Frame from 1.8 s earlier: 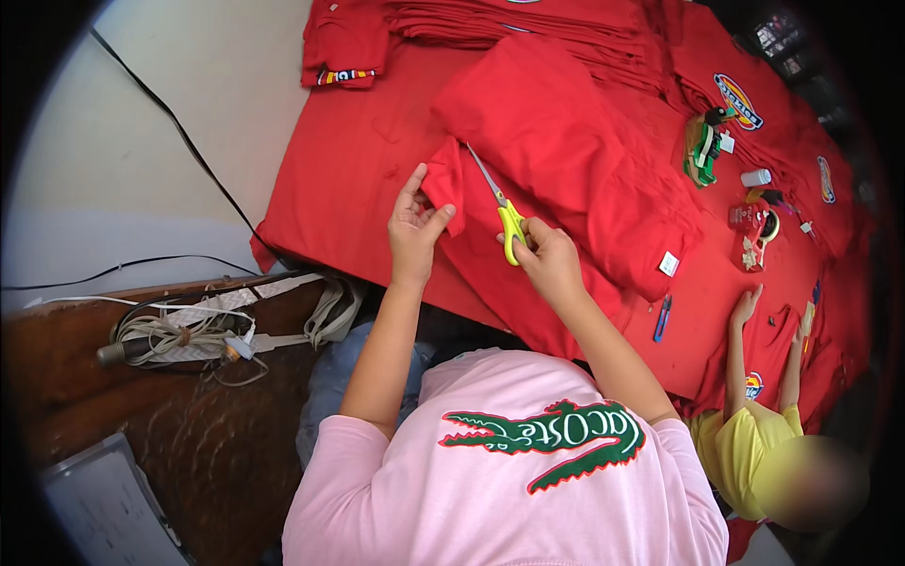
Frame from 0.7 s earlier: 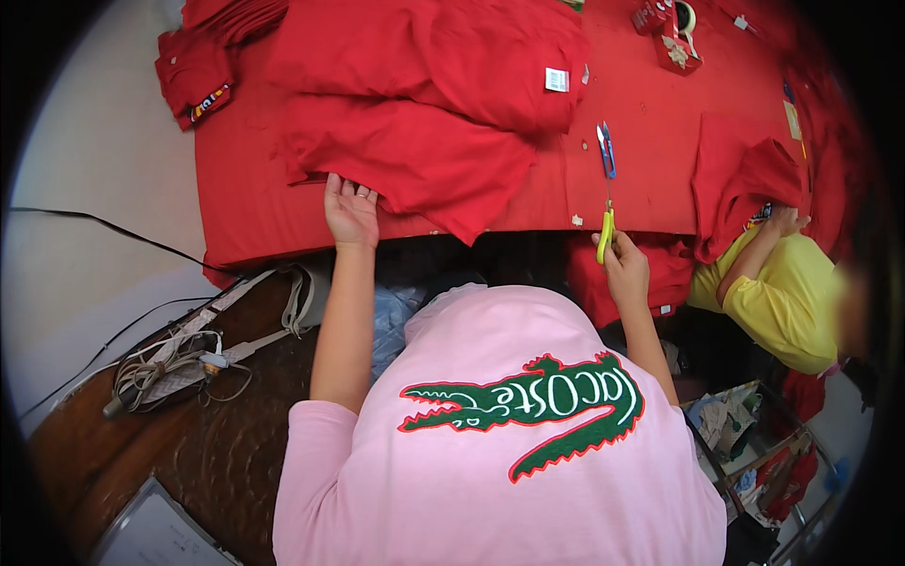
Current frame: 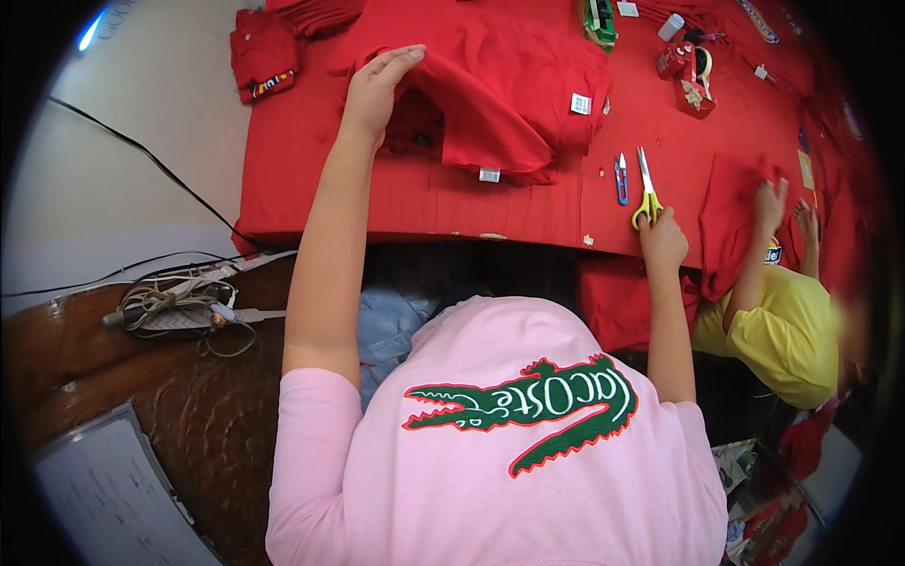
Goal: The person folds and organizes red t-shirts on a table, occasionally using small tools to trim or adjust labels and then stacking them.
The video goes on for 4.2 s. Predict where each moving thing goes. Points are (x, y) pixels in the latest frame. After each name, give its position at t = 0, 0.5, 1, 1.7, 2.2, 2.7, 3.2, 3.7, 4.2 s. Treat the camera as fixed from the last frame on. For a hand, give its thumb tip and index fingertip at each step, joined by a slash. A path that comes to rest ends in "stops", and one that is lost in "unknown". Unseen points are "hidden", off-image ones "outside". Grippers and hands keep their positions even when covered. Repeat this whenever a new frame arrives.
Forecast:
red sleeveless shirt: (474, 120) (483, 119) (474, 112) (478, 115) (500, 70) (499, 80) (487, 82) hidden hidden
left hand: (414, 55)/(422, 49) (433, 50)/(434, 40) (422, 99)/(428, 49) (358, 89)/(360, 82) (393, 13)/(398, 17) (494, 88)/(522, 36) (500, 76)/(531, 25) (461, 74)/(490, 49) (442, 47)/(461, 22)
right hand: (642, 213)/(663, 218) (571, 198)/(556, 170) (527, 150)/(531, 134) (592, 147)/(594, 130) (613, 72)/(619, 73) (588, 68)/(580, 45) (539, 33)/(563, 52) (521, 110)/(535, 67) (542, 115)/(557, 92)

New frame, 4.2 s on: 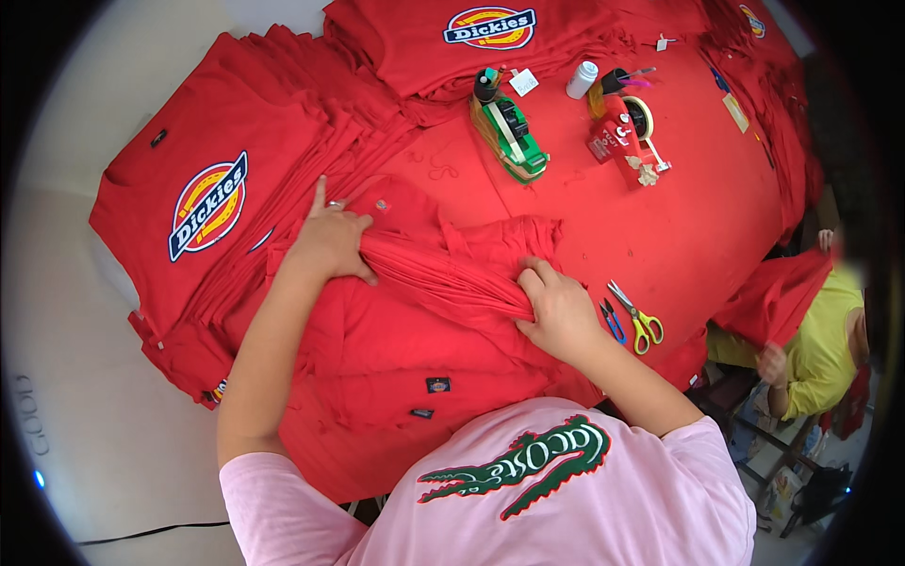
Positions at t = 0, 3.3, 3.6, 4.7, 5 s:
stack of red shirts: (431, 318) (470, 470) outside (454, 344) (454, 344)

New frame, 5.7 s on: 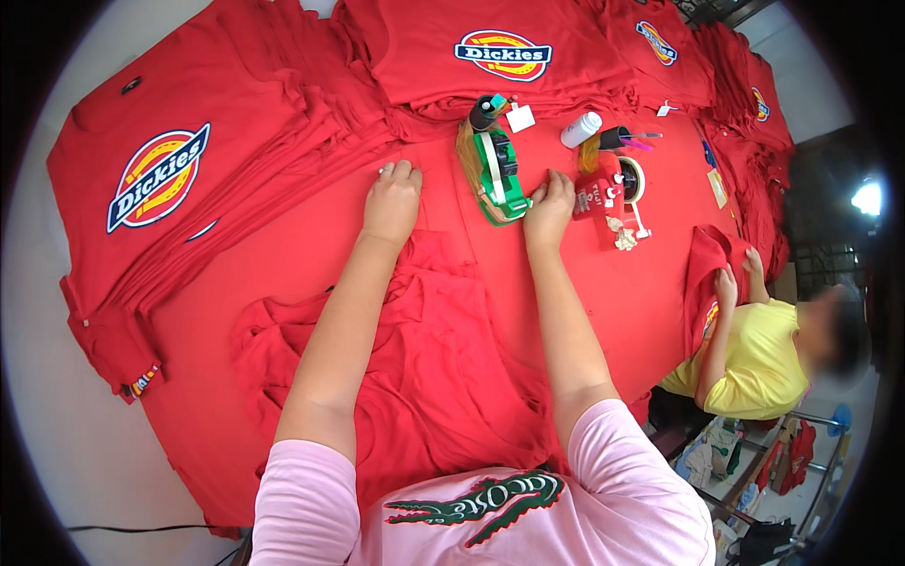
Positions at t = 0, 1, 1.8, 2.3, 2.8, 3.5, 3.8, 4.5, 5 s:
red sleeveless shirt: (403, 403) (403, 403) (403, 403) (403, 403) (403, 403) (403, 403) (403, 403) (401, 495) (381, 421)
left hand: (416, 184)/(415, 171) (316, 491)/(321, 493) (191, 461)/(171, 445) (181, 460)/(177, 453) (297, 523)/(302, 526) (363, 532)/(363, 533) (271, 491)/(264, 478) (284, 550)/(274, 540) (293, 424)/(278, 414)
right hand: (545, 185)/(552, 171) (547, 166)/(550, 167) (568, 184)/(568, 181) (560, 203)/(557, 200) (373, 222)/(367, 220) (591, 465)/(594, 462) (507, 420)/(494, 408) (538, 522)/(540, 502) (440, 392)/(436, 363)

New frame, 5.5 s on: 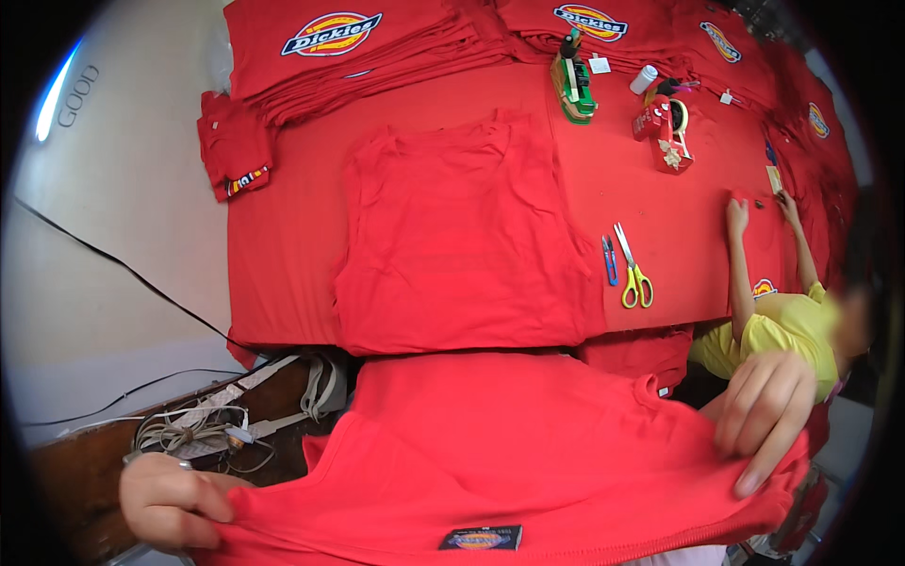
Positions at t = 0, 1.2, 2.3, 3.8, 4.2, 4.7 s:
red sleeveless shirt: (488, 467) (470, 243) (470, 258) stops
red sleeveless shirt: (460, 233) (460, 233) (460, 233) (460, 233) (460, 233) (468, 213)
left hand: (223, 510)/(212, 502) (404, 159)/(397, 133) (366, 289)/(372, 281) (367, 247)/(370, 228) (368, 149)/(363, 135) (382, 142)/(379, 137)
right hand: (753, 443)/(734, 458) (533, 142)/(534, 118) (585, 266)/(579, 261) (563, 210)/(557, 192) (560, 135)/(563, 118) (545, 133)/(548, 127)

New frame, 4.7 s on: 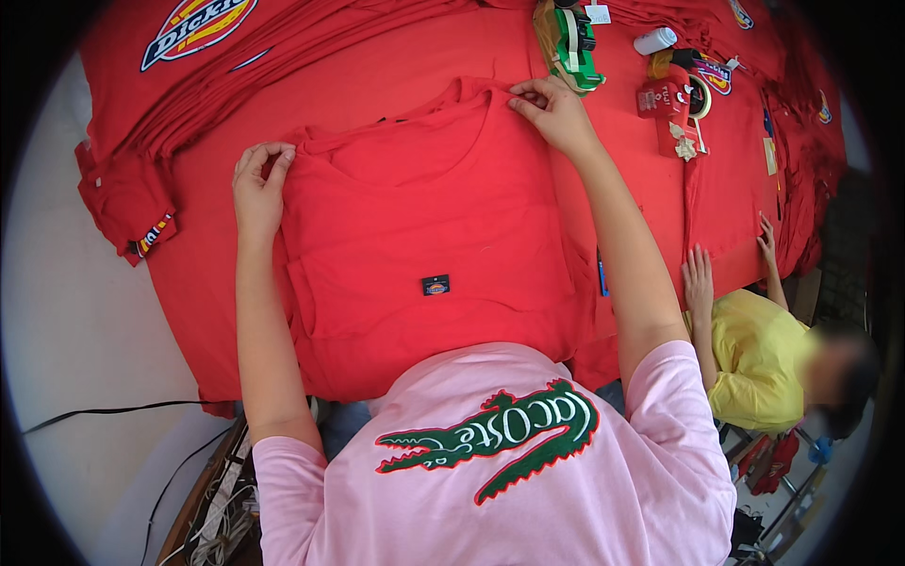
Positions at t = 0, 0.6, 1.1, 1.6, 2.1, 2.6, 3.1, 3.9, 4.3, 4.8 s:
blue thread snips: (602, 277) (602, 277) (602, 277) (611, 263) (465, 132) (447, 128) (546, 101) (624, 297) (529, 315) (526, 317)
red sleeveless shirt: (417, 205) (420, 206) (431, 184) (420, 213) stops
left hand: (293, 152)/(288, 145) (245, 140)/(249, 141) (308, 132)/(302, 110) (445, 118)/(443, 111) (414, 96)/(416, 96) (415, 96)/(416, 94) (317, 448)/(312, 435) (312, 346)/(307, 344) (347, 320)/(331, 304) (324, 326)/(323, 319)
right hand: (514, 104)/(516, 93) (552, 91)/(549, 85) (576, 120)/(582, 91) (605, 257)/(611, 250) (447, 143)/(462, 144) (436, 137)/(447, 148) (524, 106)/(532, 95) (603, 282)/(597, 273) (546, 275)/(526, 247) (550, 280)/(526, 250)

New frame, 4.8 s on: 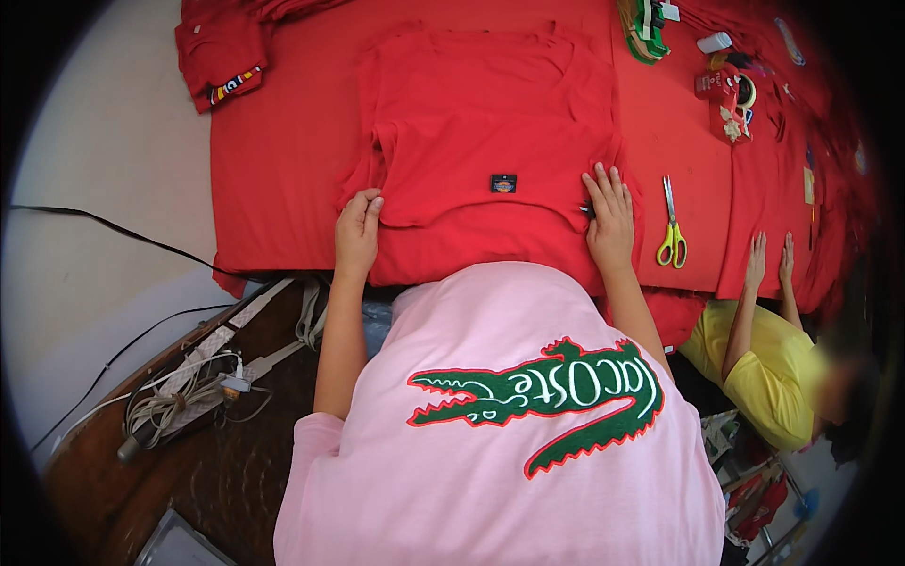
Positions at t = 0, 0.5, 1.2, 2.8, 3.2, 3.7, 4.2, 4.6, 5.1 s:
blue thread snips: (587, 211) (634, 179) (617, 67) (681, 163) (653, 294) (752, 515) (433, 197) (487, 175) (550, 155)
red sleeveless shirt: (488, 99) (488, 99) (491, 109) (503, 113) (497, 144) stops
left hand: (378, 199)/(377, 195) (374, 178)/(367, 184) (401, 48)/(394, 45) (364, 116)/(367, 105) (391, 232)/(385, 222) (419, 202)/(411, 204) (416, 211)/(413, 209) (415, 213)/(412, 211) (474, 176)/(472, 160)
right hand: (603, 211)/(588, 172) (625, 178)/(617, 160) (585, 71)/(595, 67) (642, 166)/(644, 163) (641, 314)/(589, 265) (648, 530)/(625, 524) (451, 199)/(443, 189) (438, 214)/(439, 209) (531, 156)/(540, 148)

